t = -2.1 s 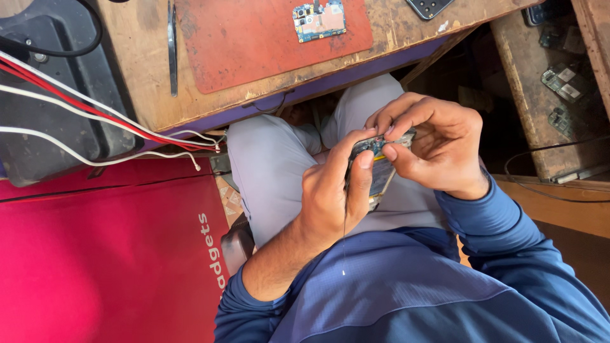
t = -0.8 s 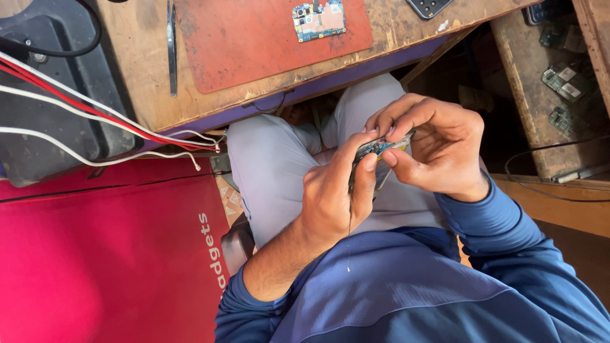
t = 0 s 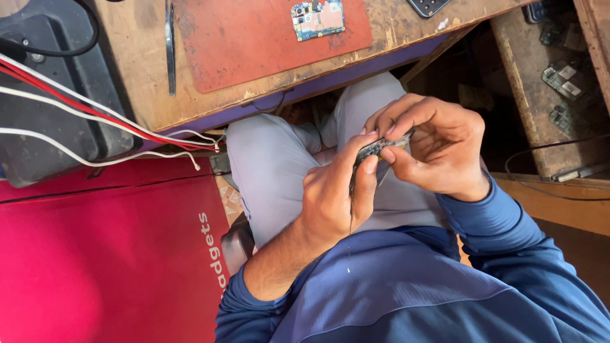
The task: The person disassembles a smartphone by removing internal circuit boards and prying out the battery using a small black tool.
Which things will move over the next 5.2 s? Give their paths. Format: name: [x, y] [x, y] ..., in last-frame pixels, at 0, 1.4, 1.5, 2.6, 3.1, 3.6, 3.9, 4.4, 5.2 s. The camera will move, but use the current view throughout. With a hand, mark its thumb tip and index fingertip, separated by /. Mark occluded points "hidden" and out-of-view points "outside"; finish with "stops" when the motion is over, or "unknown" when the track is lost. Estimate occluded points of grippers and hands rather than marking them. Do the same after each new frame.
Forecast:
opened smartphone with battery: [383, 167] [387, 175] [387, 175] [374, 181] [374, 182] [375, 182] [376, 182] [370, 187] [380, 165]
left hand: [373, 157]/[366, 134] [385, 179]/[376, 156] [386, 178]/[377, 155] [349, 153]/[358, 123] [352, 161]/[359, 119] [350, 163]/[361, 119] [351, 161]/[360, 118] [343, 153]/[352, 110] [347, 136]/[342, 138]
right hand: [382, 152]/[392, 135] [391, 170]/[399, 158] [389, 167]/[399, 158] [369, 163]/[373, 130] [371, 159]/[371, 133] [378, 151]/[373, 135] [378, 152]/[369, 132] [379, 145]/[358, 131] [390, 124]/[382, 120]

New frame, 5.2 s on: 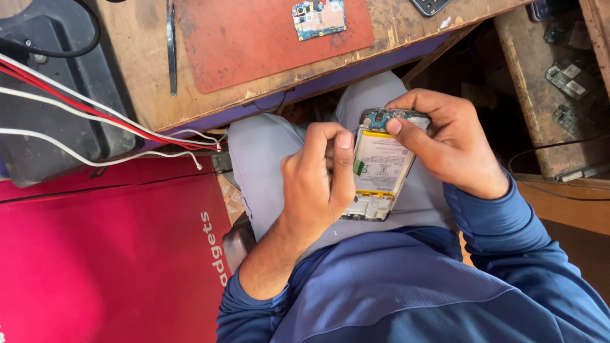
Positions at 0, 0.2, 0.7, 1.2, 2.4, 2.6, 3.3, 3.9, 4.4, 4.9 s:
opened smartphone with battery: [381, 165] [380, 168] [379, 164] [375, 167] [377, 177] [375, 177] [379, 176] [382, 170] [372, 163] [350, 134]
left hand: [349, 136]/[344, 138] [354, 144]/[350, 139] [352, 154]/[343, 151] [362, 148]/[351, 122] [359, 146]/[362, 146] [359, 144]/[360, 145] [368, 151]/[366, 142] [373, 151]/[367, 143] [361, 133]/[360, 128] [306, 115]/[322, 104]
right hand: [392, 124]/[384, 119] [388, 129]/[379, 120] [387, 126]/[378, 117] [386, 134]/[376, 122] [381, 139]/[379, 132] [378, 142]/[377, 131] [383, 144]/[387, 132] [385, 146]/[389, 134] [379, 133]/[378, 124] [392, 98]/[379, 72]

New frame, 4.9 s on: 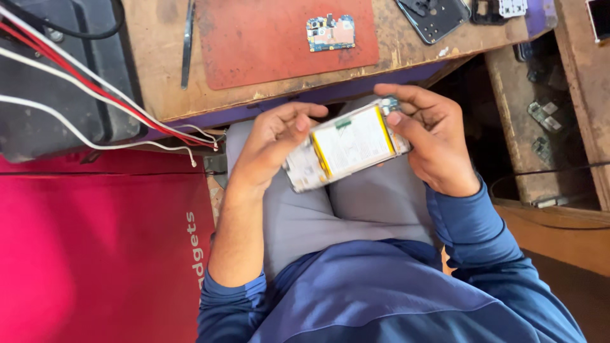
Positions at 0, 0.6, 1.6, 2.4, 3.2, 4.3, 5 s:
opened smartphone with battery: [347, 145] [333, 97] [320, 93] [327, 95] [327, 93] stops
left hand: [307, 122]/[323, 115] [357, 148]/[322, 90] [359, 149]/[309, 89] [351, 155]/[311, 79] [353, 155]/[311, 76] [348, 155]/[306, 78] [357, 153]/[311, 82]
right hand: [389, 115]/[379, 90] [394, 126]/[397, 103] [373, 137]/[373, 131] [376, 134]/[377, 130] [380, 136]/[372, 128] [373, 153]/[380, 143] [375, 149]/[384, 137]

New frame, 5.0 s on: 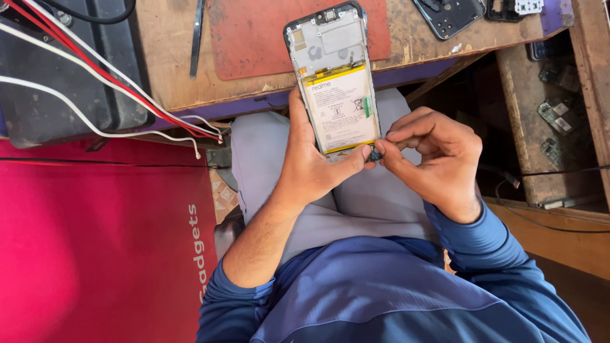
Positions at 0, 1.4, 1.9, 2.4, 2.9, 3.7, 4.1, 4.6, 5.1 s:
opened smartphone with battery: [333, 84] [334, 86] [332, 87] [347, 97] [352, 99] [333, 90] [343, 95] [380, 121] [390, 131]
left hand: [364, 149]/[319, 76] [361, 149]/[326, 76] [362, 146]/[321, 78] [369, 154]/[340, 84] [370, 155]/[343, 83] [361, 152]/[322, 83] [365, 157]/[336, 92] [384, 183]/[370, 106] [390, 188]/[378, 110]
right hand: [382, 145]/[391, 134] [382, 145]/[384, 129] [386, 134]/[388, 108] [385, 131]/[399, 118] [386, 130]/[398, 116] [387, 148]/[379, 141] [382, 139]/[384, 140] [415, 114]/[412, 116] [434, 96]/[426, 123]

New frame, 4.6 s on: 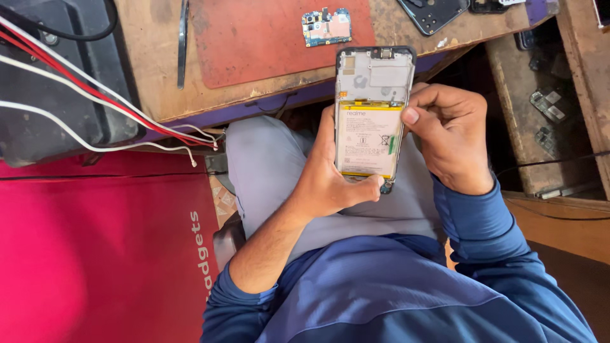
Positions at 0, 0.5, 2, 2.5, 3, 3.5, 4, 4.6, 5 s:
opened smartphone with battery: [372, 120] [383, 129] [364, 157] [364, 156] [362, 154] [361, 152] [364, 150] [368, 151] [377, 159]
phone motherboard with copper shield: [326, 28] [326, 28] [391, 89] [393, 97] [377, 113] [370, 117] [368, 119] [369, 124] [379, 131]
left hand: [379, 182]/[361, 105] [386, 186]/[369, 109] [351, 137]/[366, 147] [350, 138]/[369, 137] [351, 136]/[368, 133] [350, 147]/[365, 126] [353, 148]/[356, 118] [355, 144]/[357, 126] [363, 149]/[365, 145]
right hand: [406, 111]/[404, 112] [424, 92]/[419, 119] [415, 92]/[425, 85] [418, 93]/[424, 87] [399, 111]/[405, 100] [397, 116]/[394, 103] [392, 112]/[400, 98] [392, 118]/[394, 104] [387, 129]/[407, 88]

